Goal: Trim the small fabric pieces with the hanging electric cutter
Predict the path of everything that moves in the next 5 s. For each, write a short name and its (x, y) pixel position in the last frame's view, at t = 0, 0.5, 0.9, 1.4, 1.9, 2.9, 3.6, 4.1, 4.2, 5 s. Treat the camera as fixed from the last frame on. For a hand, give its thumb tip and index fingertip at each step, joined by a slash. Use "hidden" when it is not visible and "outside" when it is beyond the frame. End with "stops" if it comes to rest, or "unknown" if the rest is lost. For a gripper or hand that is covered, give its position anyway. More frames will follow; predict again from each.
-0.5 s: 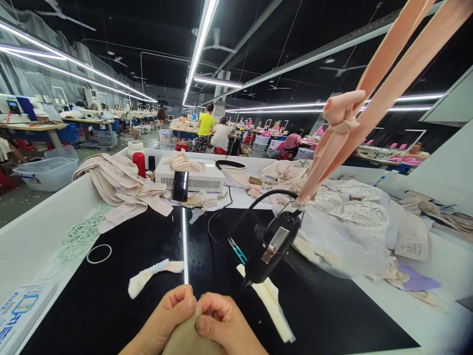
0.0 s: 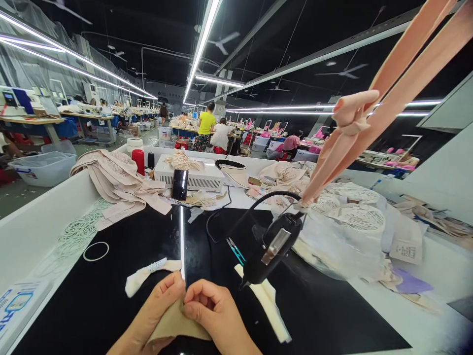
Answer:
tan cardboard template: (176, 322) (167, 247) (151, 237) stops
stack of off-white fabric pieces: (150, 270) (150, 270) (150, 270) (150, 270) (145, 269) (163, 257) (169, 254) (168, 252) (170, 252) (175, 254)
left hand: (185, 277)/(175, 298) (164, 251)/(163, 275) (186, 268)/(184, 288) (192, 274)/(187, 291) (196, 282)/(189, 299) (172, 252)/(171, 252) (176, 254)/(169, 264) (179, 257)/(176, 259) (178, 256)/(176, 254) (177, 260)/(179, 252)
right hand: (177, 306)/(186, 309) (175, 243)/(175, 244) (154, 226)/(157, 230) (155, 228)/(158, 228) (158, 267)/(155, 260) (171, 256)/(159, 254) (173, 253)/(164, 254) (177, 254)/(169, 254) (178, 253)/(171, 254) (182, 243)/(185, 251)

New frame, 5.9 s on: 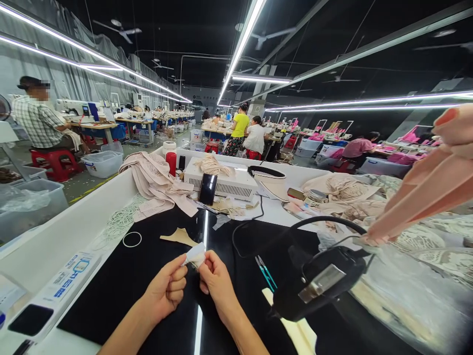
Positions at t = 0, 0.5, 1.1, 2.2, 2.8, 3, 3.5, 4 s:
stack of off-white fabric pieces: (194, 255) (185, 248) (204, 264) (190, 254) (192, 255) (194, 254) (201, 268) (208, 281)
pale green rubber band: hidden hidden hidden (216, 224) (112, 255) stops
left hand: (183, 254)/(169, 274) (176, 246)/(172, 267) (196, 260)/(197, 270) (188, 250)/(186, 266) (188, 261)/(183, 272) (188, 258)/(187, 271) (205, 282)/(199, 252) (202, 293)/(205, 267)
right hand: (194, 259)/(198, 265) (186, 270)/(187, 271) (211, 249)/(214, 263) (206, 226)/(205, 229) (115, 240)/(111, 237) (124, 245)/(116, 244) (204, 267)/(196, 258) (209, 291)/(201, 272)

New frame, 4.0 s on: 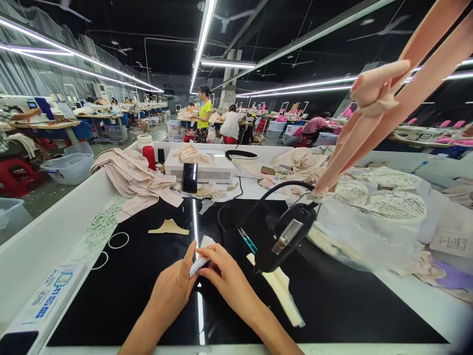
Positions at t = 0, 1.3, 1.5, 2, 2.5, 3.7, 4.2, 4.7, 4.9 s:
stack of off-white fabric pieces: (200, 260) (200, 263) (200, 261) (196, 253) (198, 256) (191, 268) (199, 268) (204, 289) (208, 292)
left hand: (197, 271)/(197, 249) (188, 259)/(189, 238) (188, 259)/(189, 238) (188, 261)/(188, 238) (192, 258)/(185, 235) (191, 255)/(194, 258) (175, 247)/(178, 247) (192, 270)/(204, 259) (182, 264)/(196, 260)
right hand: (202, 268)/(193, 254) (207, 267)/(196, 269) (208, 267)/(197, 269) (190, 266)/(199, 256) (193, 260)/(193, 267) (199, 265)/(203, 280) (207, 266)/(213, 279) (210, 277)/(216, 289) (213, 278)/(221, 294)

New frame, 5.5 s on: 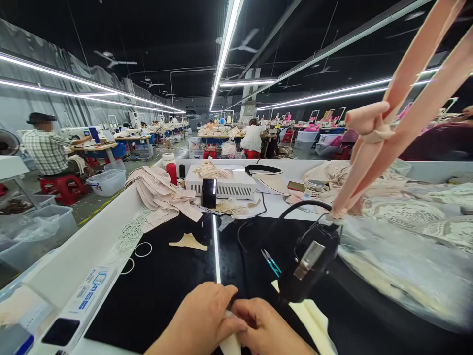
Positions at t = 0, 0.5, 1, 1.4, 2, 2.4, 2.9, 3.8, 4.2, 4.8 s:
stack of off-white fabric pieces: (229, 337) (228, 333) (231, 331) (237, 341) outside outside outside (355, 333) (359, 326) (359, 326)
left hand: (241, 324)/(237, 296) (225, 295)/(208, 316) (233, 293)/(218, 320) (238, 303)/(227, 329) unknown
right hand: (236, 332)/(240, 335) (234, 302)/(226, 306) (228, 333)/(223, 338) outside outside outside outside (366, 336)/(375, 343) outside outside

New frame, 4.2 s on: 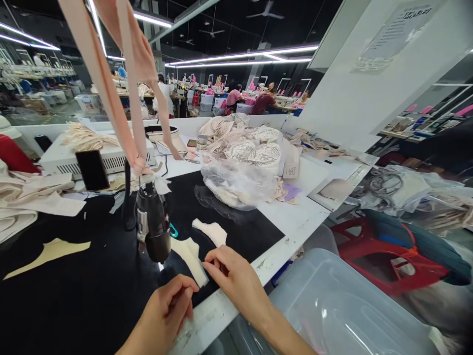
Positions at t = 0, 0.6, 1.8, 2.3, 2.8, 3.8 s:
sheer mesh fabric piece: hidden (204, 266) (208, 262) (160, 302) (118, 331) (101, 329)
left hand: (196, 285)/(198, 294) (182, 282)/(191, 271) (181, 277)/(188, 265) (163, 308)/(163, 301) (116, 312)/(116, 313) (91, 298)/(103, 308)
right hand: (207, 262)/(206, 266) (206, 257)/(205, 266) (210, 250)/(212, 258) unknown

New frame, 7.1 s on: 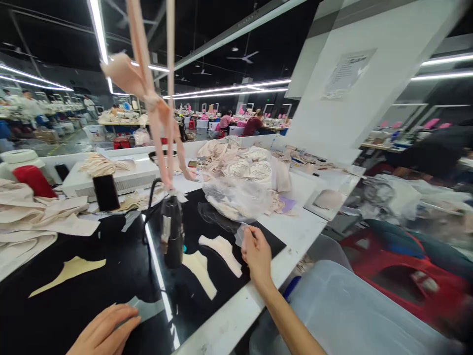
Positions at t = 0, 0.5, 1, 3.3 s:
sheer mesh fabric piece: hidden hidden (111, 325) (112, 344)
sheer mesh fabric piece: (241, 235) (200, 268) (127, 327) (118, 324)

